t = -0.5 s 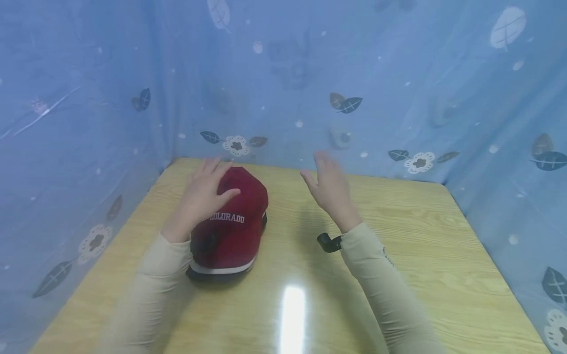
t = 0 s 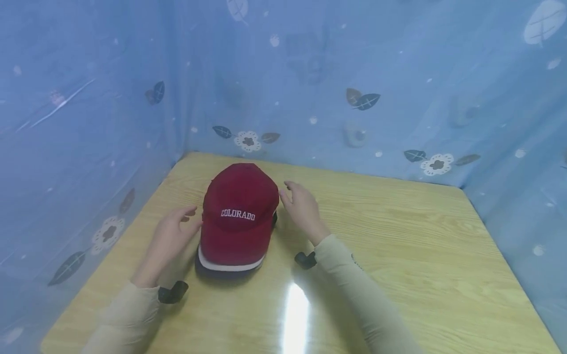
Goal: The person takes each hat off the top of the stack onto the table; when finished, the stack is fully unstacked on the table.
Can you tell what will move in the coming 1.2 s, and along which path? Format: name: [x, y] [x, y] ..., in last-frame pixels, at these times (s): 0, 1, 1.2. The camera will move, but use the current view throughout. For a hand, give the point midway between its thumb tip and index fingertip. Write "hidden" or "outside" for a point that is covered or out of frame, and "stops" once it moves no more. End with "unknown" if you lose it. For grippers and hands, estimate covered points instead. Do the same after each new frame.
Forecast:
red COLORADO cap: [238, 214] [239, 205] [243, 194]
right hand: [283, 187] [282, 187] [287, 174]

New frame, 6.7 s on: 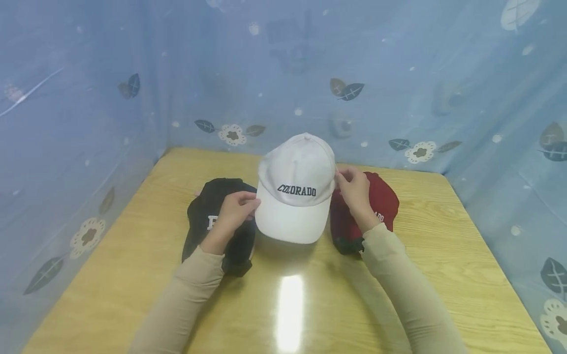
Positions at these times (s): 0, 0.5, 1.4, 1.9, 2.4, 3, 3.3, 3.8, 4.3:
white COLORADO cap: [297, 189] [309, 195] [305, 209] stops
dark navy cap with white R: [215, 218] [215, 218] [215, 218] [215, 218] [215, 218] [224, 222] [225, 220] [224, 209] [260, 189]
left hand: [259, 200] [274, 207] [277, 222] [230, 203] [186, 232] [188, 244] [187, 242] [183, 229] [215, 203]
right hand: [336, 172] [345, 183] [339, 192] [312, 176] [263, 202] [257, 208] [258, 205] [261, 191] [292, 167]

